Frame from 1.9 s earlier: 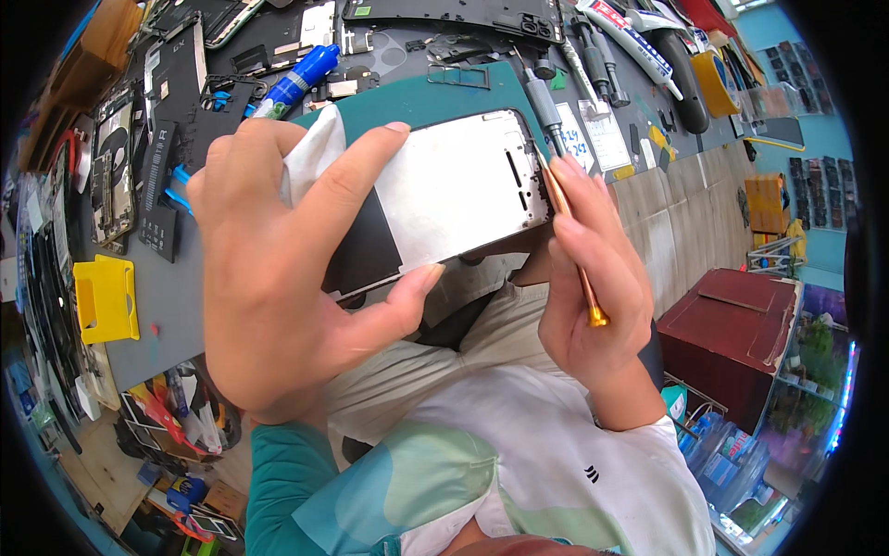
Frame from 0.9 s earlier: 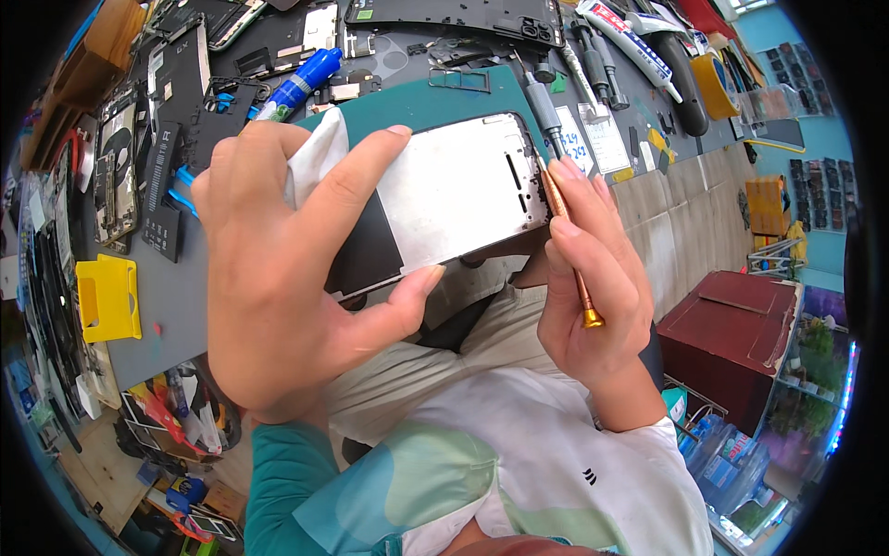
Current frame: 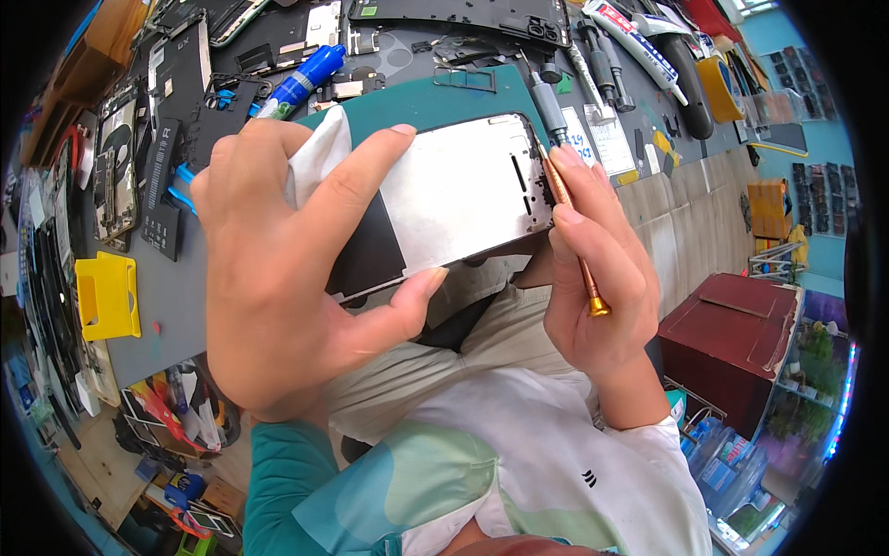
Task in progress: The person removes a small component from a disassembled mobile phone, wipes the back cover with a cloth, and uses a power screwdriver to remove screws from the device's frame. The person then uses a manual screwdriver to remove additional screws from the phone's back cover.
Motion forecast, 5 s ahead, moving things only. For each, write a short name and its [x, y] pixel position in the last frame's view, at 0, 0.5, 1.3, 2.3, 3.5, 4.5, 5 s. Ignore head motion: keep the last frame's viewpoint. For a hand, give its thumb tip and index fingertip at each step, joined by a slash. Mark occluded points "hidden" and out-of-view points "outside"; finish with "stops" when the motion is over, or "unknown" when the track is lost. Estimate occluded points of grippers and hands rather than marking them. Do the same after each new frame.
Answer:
phone frame with silver plate: [433, 202] [430, 201] [431, 200] [426, 200] [434, 195] [430, 190] [420, 187]
copper precision screwdriver: [569, 222] [564, 207] [569, 205] [606, 172] [574, 21] [614, 77] [626, 97]
white wiping cloth: [320, 149] [314, 150] [316, 149] [314, 147] [336, 142] [316, 140] [297, 138]
right hand: [540, 225]/[561, 197] [536, 211]/[557, 181] [542, 215]/[561, 186] [587, 185]/[598, 151] [535, 112]/[547, 105] [626, 103]/[637, 96] [692, 52]/[699, 56]

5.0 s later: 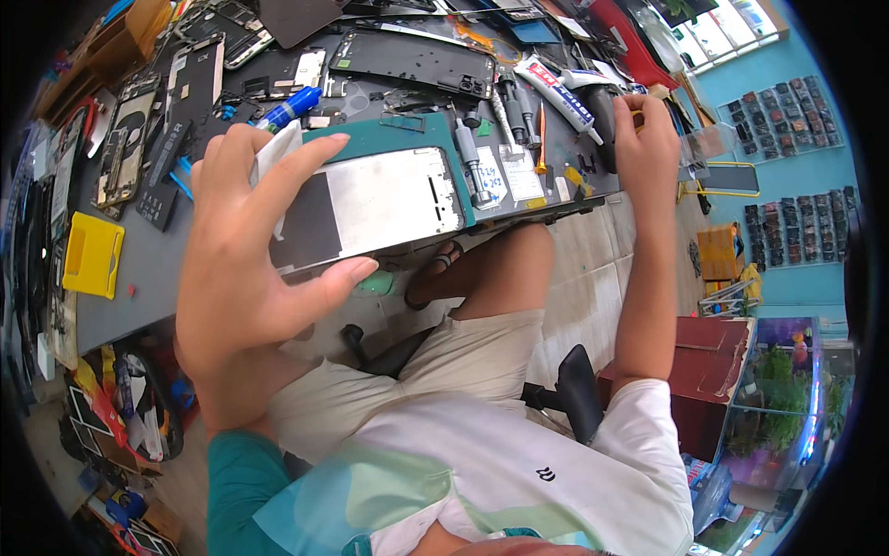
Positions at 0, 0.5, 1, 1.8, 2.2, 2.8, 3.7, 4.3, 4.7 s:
black electric screwdriver: [603, 122] [636, 126] [720, 179] [595, 227] [590, 229] [586, 222] [589, 226] [594, 226] [584, 223]
left hand: [346, 269]/[331, 150] [268, 181]/[287, 152] [336, 261]/[325, 157] [342, 267]/[336, 157] [330, 269]/[335, 160] [330, 269]/[335, 160] [332, 275]/[340, 166] [328, 271]/[332, 161] [327, 271]/[333, 160]
right hand: [612, 98]/[622, 102] [624, 114]/[632, 99] [710, 192]/[726, 165] [619, 247]/[616, 191] [615, 252]/[609, 198] [611, 246]/[607, 190] [612, 252]/[606, 197] [611, 248]/[609, 197] [604, 246]/[600, 195]

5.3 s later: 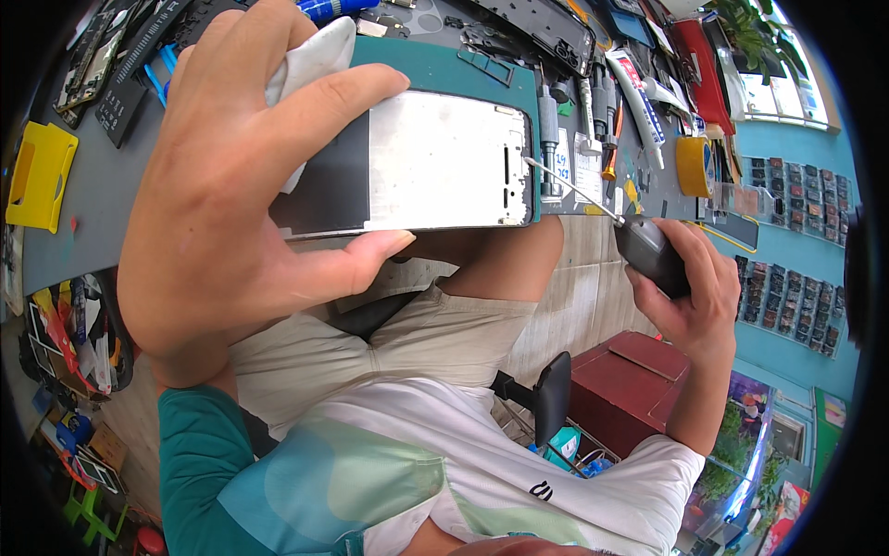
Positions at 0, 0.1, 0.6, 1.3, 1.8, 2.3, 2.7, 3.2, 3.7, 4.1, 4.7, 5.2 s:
black electric screwdriver: [653, 256] [653, 256] [652, 256] [650, 253] [650, 250] [650, 249] [649, 246] [650, 244] [649, 240] [649, 244] [649, 239] [671, 241]
right hand: [638, 269]/[659, 221] [637, 270]/[657, 222] [638, 270]/[659, 223] [635, 265]/[657, 220] [633, 264]/[658, 216] [632, 261]/[656, 213] [632, 260]/[656, 212] [631, 256]/[654, 209] [632, 253]/[655, 207] [631, 255]/[654, 210] [632, 253]/[656, 206] [649, 244]/[675, 203]

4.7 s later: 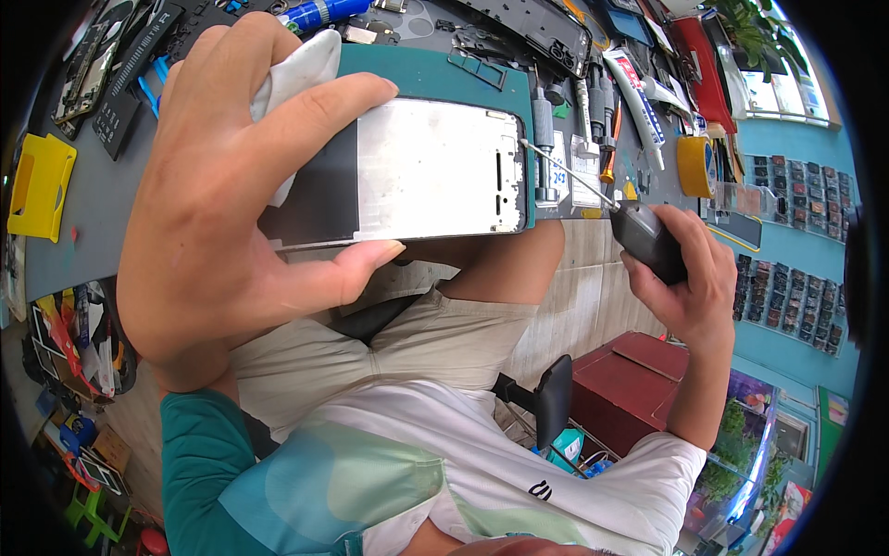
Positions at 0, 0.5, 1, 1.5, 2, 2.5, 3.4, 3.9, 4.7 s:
phone frame with silver plate: [390, 168] [391, 167] [391, 169] [392, 169] [393, 168] [392, 168] [395, 177] [398, 170] [462, 198]
white wiping cloth: [301, 68] [301, 68] [299, 71] [299, 71] [301, 72] [301, 73] [299, 84] [300, 79] [496, 68]
black electric screwdriver: [649, 242] [671, 244] [647, 242] [647, 238] [645, 235] [645, 232] [642, 241] [655, 230] [648, 187]
left hand: [333, 250]/[379, 94] [333, 246]/[380, 92] [329, 245]/[370, 90] [329, 246]/[370, 92] [330, 245]/[371, 91] [332, 245]/[370, 91] [341, 254]/[366, 100] [345, 248]/[366, 94] [461, 120]/[517, 74]
right hand: [632, 256]/[655, 208] [648, 247]/[675, 205] [632, 252]/[653, 206] [631, 248]/[653, 204] [629, 245]/[651, 201] [629, 242]/[650, 197] [628, 256]/[646, 208] [634, 246]/[662, 198] [654, 186]/[648, 147]

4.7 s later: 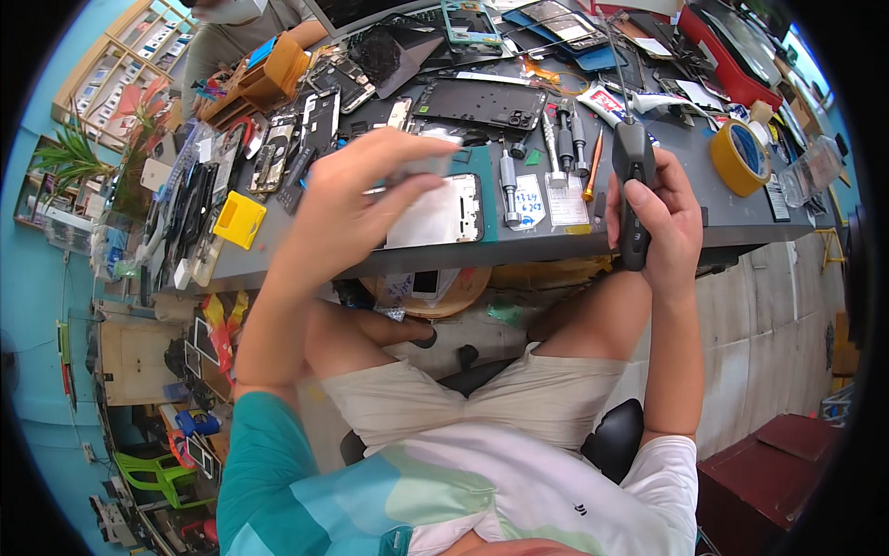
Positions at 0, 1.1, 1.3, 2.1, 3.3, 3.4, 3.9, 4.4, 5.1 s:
white wiping cloth: [431, 153] [464, 170] [441, 146] [390, 133] stops
left hand: [431, 185]/[446, 151] [477, 168]/[466, 156] [449, 128]/[435, 122] [363, 136]/[362, 101] [416, 254]/[423, 174] [414, 261]/[429, 178] [373, 244]/[449, 186] [376, 249]/[460, 203] [432, 306]/[444, 217]
right hand: [630, 183]/[623, 153] [620, 183]/[611, 159] [620, 182]/[613, 158] [627, 176]/[615, 150] [628, 176]/[615, 152] [626, 181]/[613, 156] [619, 178]/[609, 158] [621, 179]/[611, 156] [642, 164]/[619, 150]

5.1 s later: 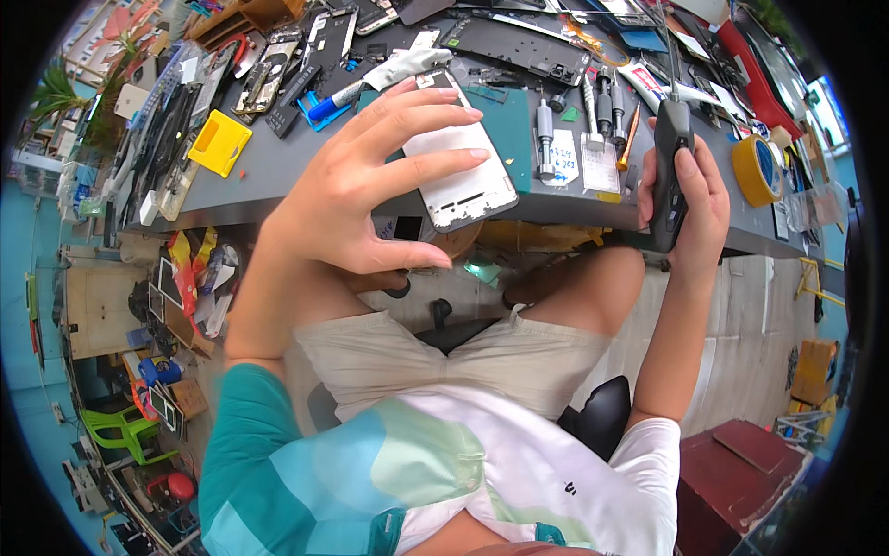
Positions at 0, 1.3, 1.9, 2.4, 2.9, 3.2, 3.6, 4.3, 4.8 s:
black electric screwdriver: [671, 170] [611, 363] [618, 349] [627, 338] [631, 327] [630, 323] [630, 321] [638, 317] [629, 317]
left hand: [447, 256]/[478, 157] [450, 246]/[480, 199] stops
right hand: [682, 151]/[657, 131] [583, 381]/[630, 331] [591, 367]/[637, 322] [604, 358]/[644, 308] [611, 346]/[646, 294] [609, 343]/[645, 289] [607, 343]/[644, 288] [618, 338]/[646, 289] [606, 337]/[641, 284]

